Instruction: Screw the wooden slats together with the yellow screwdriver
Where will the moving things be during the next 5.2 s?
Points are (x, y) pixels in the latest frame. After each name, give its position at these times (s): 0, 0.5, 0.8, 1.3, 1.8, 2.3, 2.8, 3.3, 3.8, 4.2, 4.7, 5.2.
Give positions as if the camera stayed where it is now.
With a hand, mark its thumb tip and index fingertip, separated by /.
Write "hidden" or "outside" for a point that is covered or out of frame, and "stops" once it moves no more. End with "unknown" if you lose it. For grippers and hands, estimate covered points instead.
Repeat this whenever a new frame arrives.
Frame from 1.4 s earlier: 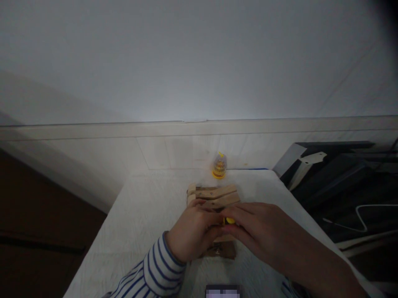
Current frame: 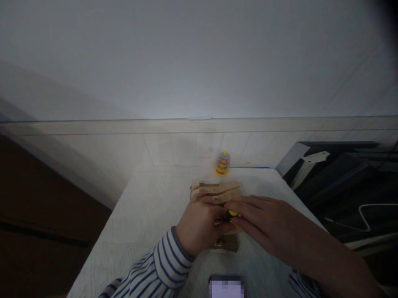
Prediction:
left hand: (238, 227)/(236, 218) (237, 226)/(231, 221) (236, 226)/(232, 225) (233, 225)/(232, 226) (240, 230)/(233, 223) (236, 227)/(233, 223) (237, 227)/(236, 229) (238, 229)/(234, 223) (234, 230)/(233, 226) (233, 229)/(234, 227) (234, 228)/(238, 222) (239, 229)/(234, 221)
right hand: (239, 219)/(226, 215) (239, 218)/(225, 215) (238, 219)/(228, 217) (232, 220)/(233, 219) (231, 225)/(228, 217) (236, 219)/(224, 220) (232, 223)/(232, 222) (231, 224)/(229, 219) (238, 222)/(230, 224) (234, 222)/(229, 220) (233, 225)/(233, 223) (234, 225)/(223, 214)

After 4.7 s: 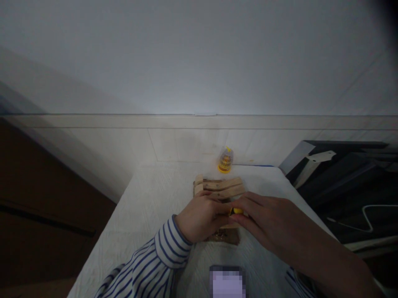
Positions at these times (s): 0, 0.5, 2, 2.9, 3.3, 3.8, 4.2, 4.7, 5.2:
left hand: (237, 221)/(241, 216) (241, 222)/(237, 215) (235, 220)/(234, 213) (235, 217)/(239, 220) (237, 222)/(236, 214) (239, 221)/(233, 217) (236, 220)/(232, 220) (235, 218)/(233, 223) (240, 223)/(238, 216)
right hand: (236, 217)/(236, 216) (237, 218)/(227, 207) (242, 213)/(229, 205) (239, 213)/(243, 217) (235, 211)/(236, 212) (241, 216)/(230, 211) (239, 213)/(233, 213) (235, 215)/(240, 215) (234, 216)/(238, 215)

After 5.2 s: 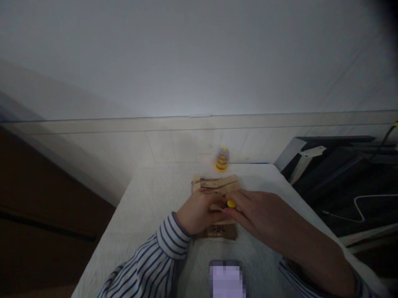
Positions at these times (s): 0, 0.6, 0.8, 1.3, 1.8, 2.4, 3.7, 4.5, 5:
right hand: (229, 211)/(233, 210) (233, 208)/(228, 210) (232, 207)/(230, 210) (230, 206)/(230, 207) (230, 210)/(224, 202) (233, 207)/(225, 205) (230, 209)/(227, 202) (232, 206)/(227, 204) (229, 208)/(234, 208)

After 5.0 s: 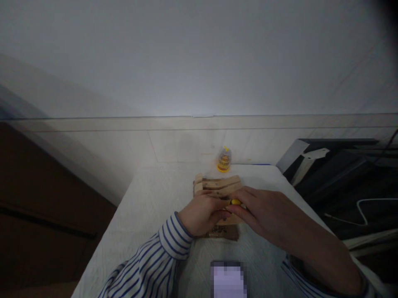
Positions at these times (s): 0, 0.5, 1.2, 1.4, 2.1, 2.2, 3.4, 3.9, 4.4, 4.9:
left hand: (231, 214)/(233, 217) (236, 216)/(236, 211) (233, 215)/(234, 213) (234, 215)/(234, 215) (237, 217)/(238, 214) (237, 218)/(236, 213) (235, 217)/(235, 218) (235, 217)/(236, 213) (237, 218)/(237, 209) (236, 217)/(238, 213)
right hand: (232, 208)/(237, 208) (232, 206)/(237, 206) (237, 209)/(232, 210) (236, 209)/(235, 210) (233, 208)/(235, 207) (231, 209)/(234, 208) (234, 211)/(237, 212) (234, 210)/(236, 210) (233, 213)/(224, 202) (236, 210)/(233, 212)

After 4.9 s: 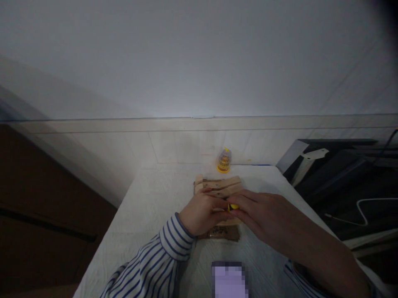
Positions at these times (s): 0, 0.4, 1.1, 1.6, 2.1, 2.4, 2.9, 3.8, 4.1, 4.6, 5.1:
right hand: (238, 210)/(234, 213) (236, 212)/(239, 212) (234, 214)/(231, 208) (238, 211)/(235, 212) (233, 214)/(238, 212) (234, 211)/(238, 211) (233, 215)/(230, 206) (236, 211)/(237, 213) (233, 212)/(237, 211) (234, 211)/(236, 209) (242, 211)/(229, 210)

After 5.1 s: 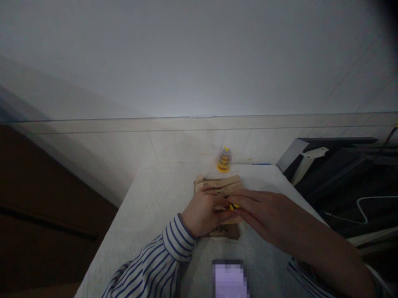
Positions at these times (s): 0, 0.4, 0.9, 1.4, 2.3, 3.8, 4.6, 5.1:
right hand: (242, 209)/(229, 208) (240, 209)/(238, 213) (237, 209)/(239, 210) (235, 212)/(229, 205) (238, 211)/(239, 214) (241, 209)/(236, 211) (236, 206)/(237, 207) (239, 208)/(232, 207)

